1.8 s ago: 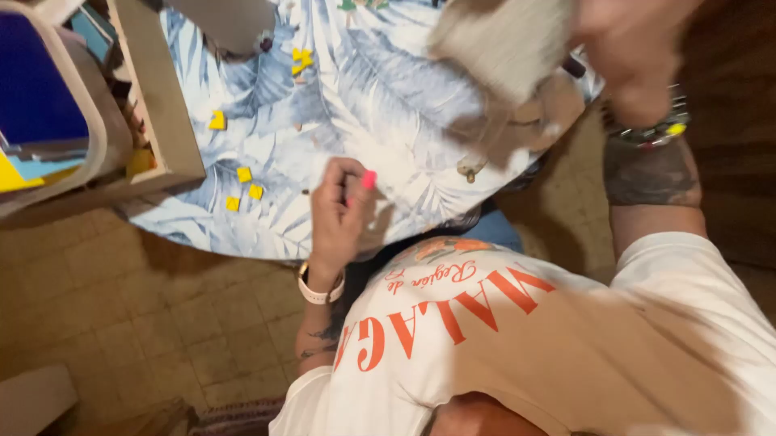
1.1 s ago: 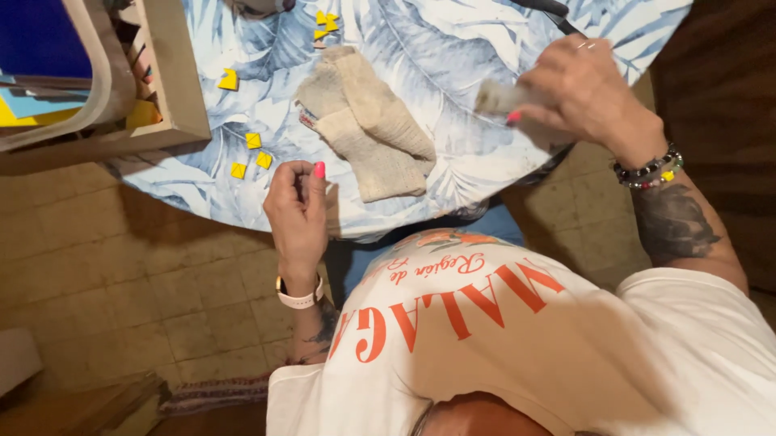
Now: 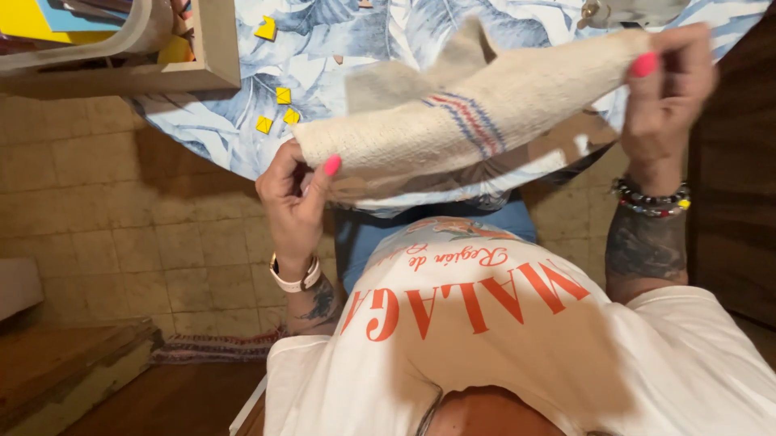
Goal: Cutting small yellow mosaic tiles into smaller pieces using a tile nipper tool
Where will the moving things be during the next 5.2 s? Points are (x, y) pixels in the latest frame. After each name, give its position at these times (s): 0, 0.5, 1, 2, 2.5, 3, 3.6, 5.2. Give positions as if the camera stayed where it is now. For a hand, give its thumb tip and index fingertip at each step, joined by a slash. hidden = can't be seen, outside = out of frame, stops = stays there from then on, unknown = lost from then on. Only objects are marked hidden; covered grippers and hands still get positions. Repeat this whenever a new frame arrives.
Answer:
beige striped cloth: (467, 121) (532, 104) (431, 124) (444, 131) (471, 127) (463, 111) (464, 103) (464, 103)
left hand: (335, 161)/(323, 172) (400, 253)/(417, 263) (350, 161)/(335, 148) (387, 153)/(361, 113) (397, 122)/(380, 72) (386, 119)/(374, 72) (383, 126)/(370, 75) (466, 162)/(467, 132)

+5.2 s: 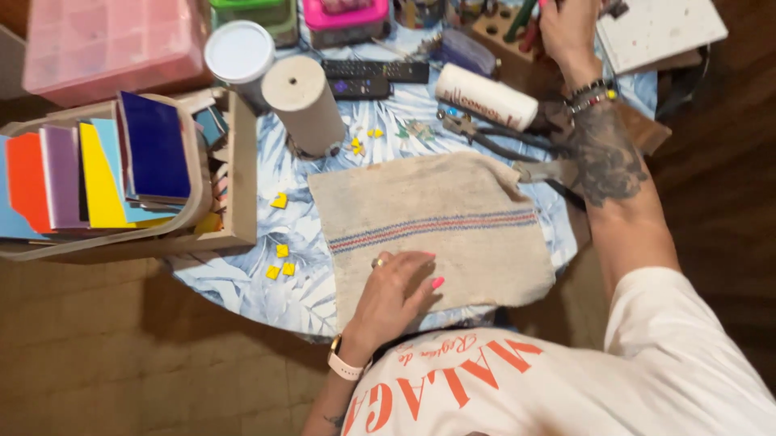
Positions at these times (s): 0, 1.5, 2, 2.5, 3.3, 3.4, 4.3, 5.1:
green-handled tile nippers: (524, 18) outside outside (484, 102) (421, 273) (428, 272) (408, 175) (407, 176)
small yellow mosaic tile: hidden hidden hidden hidden (344, 176) (332, 176) (374, 192) (380, 198)
left hand: (435, 280)/(434, 256) (481, 62)/(486, 25) (483, 47)/(481, 49) (483, 72)/(475, 50) (295, 142)/(338, 132) (269, 145)/(324, 128) (344, 164)/(353, 164) (358, 208)/(375, 181)

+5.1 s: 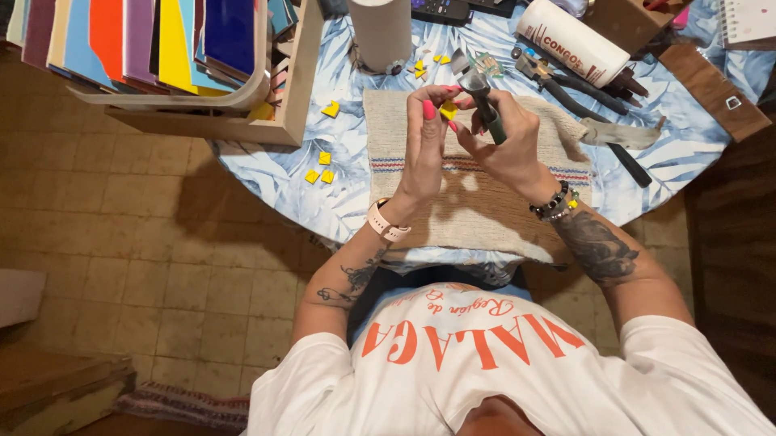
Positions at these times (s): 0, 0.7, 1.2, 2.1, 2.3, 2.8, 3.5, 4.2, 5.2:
green-handled tile nippers: (480, 94) (473, 140) (475, 119) (472, 136) (472, 135) (479, 138) (480, 141) stops
small yellow mosaic tile: (447, 110) (432, 118) (421, 123) (433, 131) (434, 131) (442, 134) (444, 139) (442, 143) (445, 147)
left hand: (425, 111)/(446, 91) (453, 133)/(464, 137) (413, 121)/(421, 140) (425, 132)/(431, 149) (426, 132)/(431, 148) (435, 136)/(434, 152) (435, 140)/(442, 154) (436, 142)/(440, 156) (443, 147)/(439, 161)
right hand: (454, 120)/(471, 104) (467, 149)/(484, 126) (505, 140)/(489, 119) (500, 151)/(486, 121) (495, 147)/(489, 124) (490, 148)/(502, 128) (495, 145)/(502, 135) (497, 146)/(495, 121) (503, 153)/(497, 125)

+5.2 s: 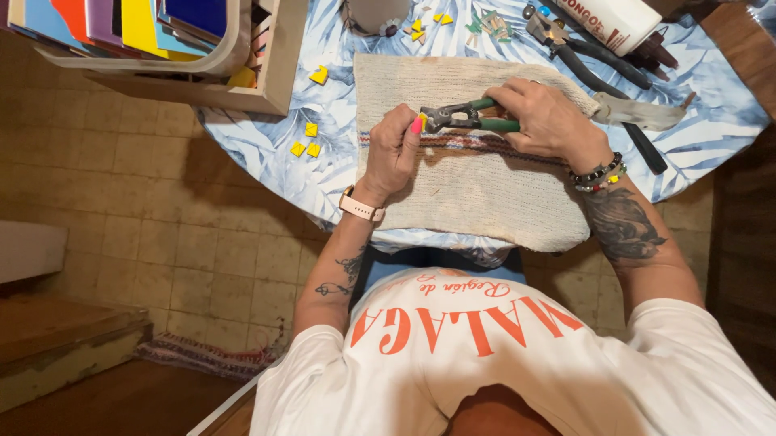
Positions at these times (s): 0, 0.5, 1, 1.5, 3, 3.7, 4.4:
green-handled tile nippers: (470, 116) (471, 115) (472, 117) (472, 116) (475, 119) (480, 95) (513, 86)
small yellow mosaic tile: (422, 121) (422, 120) (425, 122) (423, 122) (425, 126) (413, 115) (458, 131)
left hand: (418, 122)/(416, 137) (417, 120)/(415, 137) (420, 123)/(419, 140) (420, 123)/(419, 139) (419, 126)/(420, 141) (410, 116)/(421, 133) (458, 123)/(447, 128)
right hand: (495, 127)/(490, 95) (499, 125)/(493, 98) (498, 123)/(493, 99) (492, 122)/(493, 99) (505, 122)/(501, 107) (500, 108)/(493, 88) (478, 134)/(480, 104)

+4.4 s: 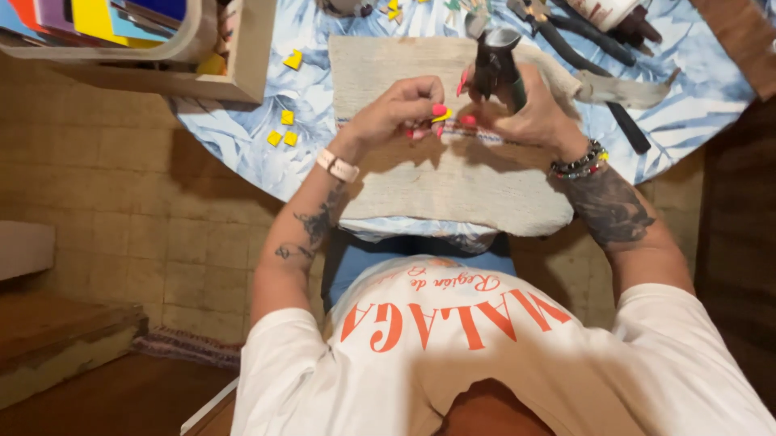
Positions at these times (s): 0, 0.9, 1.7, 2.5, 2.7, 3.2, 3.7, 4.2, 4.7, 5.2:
green-handled tile nippers: (497, 67) (497, 77) (485, 78) (490, 80) (489, 81) (462, 83) (461, 95) stops
small yellow mosaic tile: (443, 116) (464, 110) (454, 121) (462, 108) (466, 109) (399, 80) (413, 83) (414, 85) (416, 89) (414, 93)
left hand: (442, 108)/(431, 114) (471, 98)/(465, 114) (470, 106)/(455, 135) (454, 95)/(449, 127) (466, 96)/(454, 129) (393, 71)/(391, 100) (407, 75)/(401, 96) (408, 80)/(401, 98) (410, 85)/(402, 102) (409, 87)/(401, 103)
right hand: (462, 119)/(463, 87) (470, 117)/(470, 84) (465, 121)/(466, 81) (469, 119)/(472, 72) (468, 118)/(474, 70) (480, 97)/(479, 73) (495, 111)/(486, 80) (492, 114)/(485, 83) (495, 111)/(495, 92) (494, 113)/(493, 87)

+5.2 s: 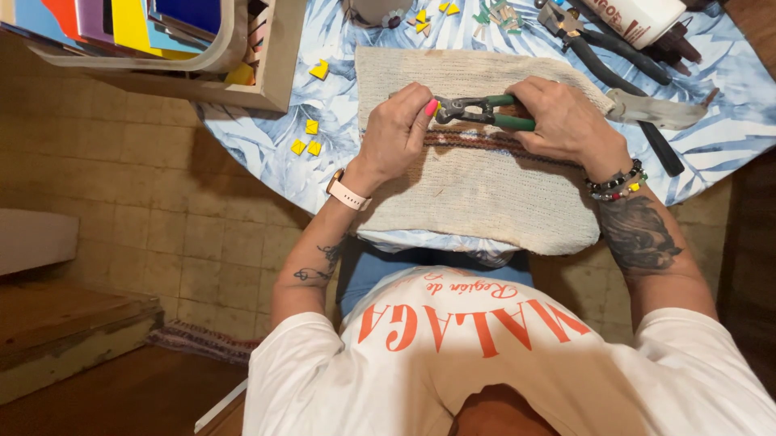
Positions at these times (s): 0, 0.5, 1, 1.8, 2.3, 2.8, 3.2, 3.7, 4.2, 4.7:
left hand: (432, 103)/(423, 118) (435, 109)/(427, 124) (434, 112)/(426, 125) (425, 112)/(419, 129) (427, 112)/(421, 127) (429, 115)/(424, 131) (428, 116)/(420, 130) (430, 117)/(423, 131) (428, 118)/(422, 133) (420, 111)/(419, 130)
right hand: (516, 128)/(515, 101) (506, 119)/(526, 109) (513, 123)/(524, 108) (514, 122)/(512, 93) (509, 125)/(512, 99) (515, 122)/(523, 108) (509, 122)/(512, 96) (518, 124)/(518, 105) (515, 121)/(529, 115) (510, 109)/(521, 93)

